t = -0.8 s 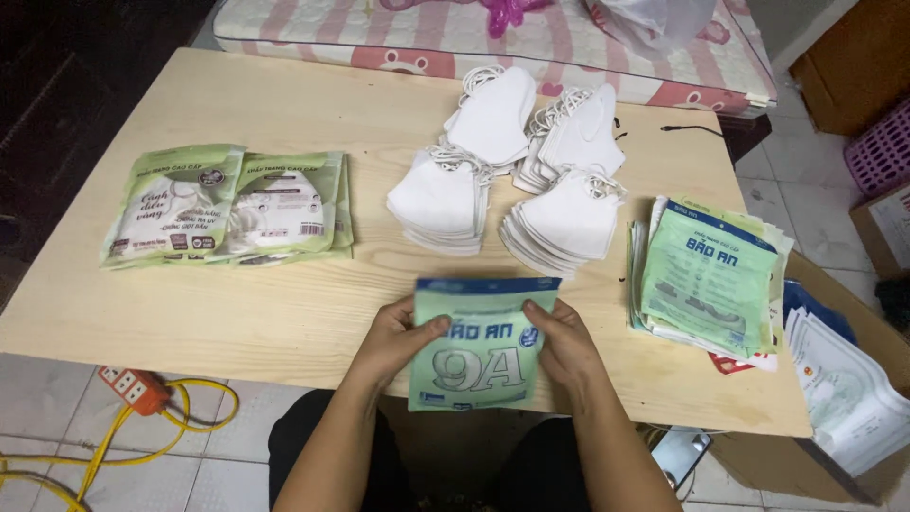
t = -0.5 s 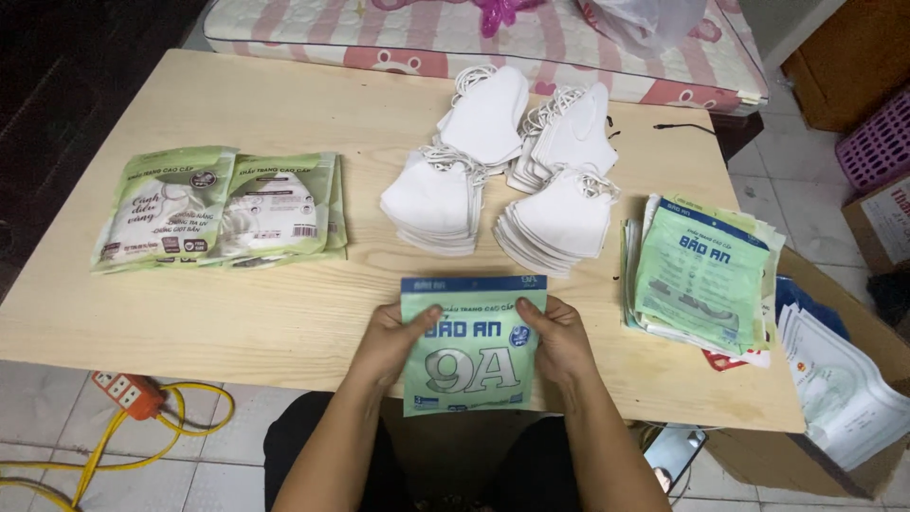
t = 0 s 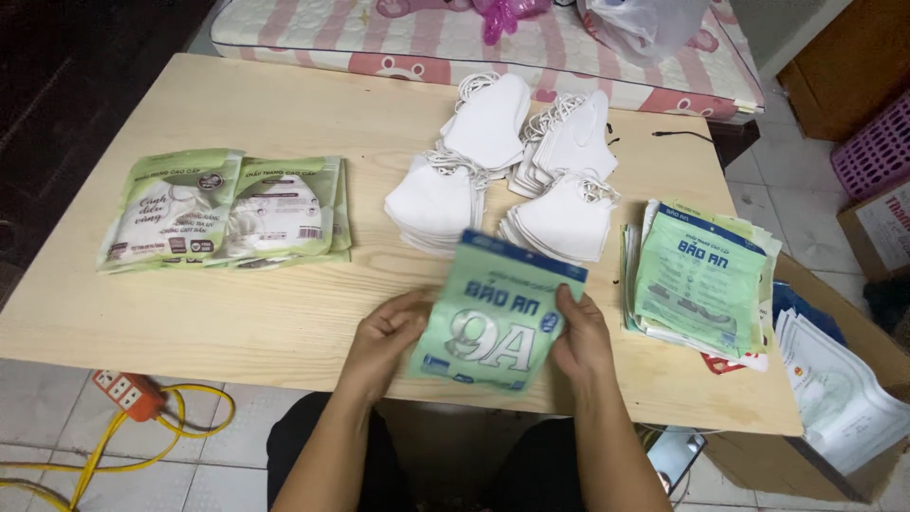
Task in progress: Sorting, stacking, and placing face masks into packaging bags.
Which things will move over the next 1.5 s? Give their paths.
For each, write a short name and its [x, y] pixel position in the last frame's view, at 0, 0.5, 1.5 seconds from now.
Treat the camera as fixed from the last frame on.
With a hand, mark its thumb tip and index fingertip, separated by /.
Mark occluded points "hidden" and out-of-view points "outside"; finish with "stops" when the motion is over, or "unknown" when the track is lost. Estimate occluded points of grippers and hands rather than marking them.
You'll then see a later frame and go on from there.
green Bao An 9A mask bag: [496, 314] [293, 304] [157, 206]
left hand: [427, 316]/[425, 291] [291, 357]/[283, 331] [184, 255]/[199, 200]
right hand: [558, 283]/[553, 286] [522, 307]/[509, 285] [537, 281]/[540, 265]

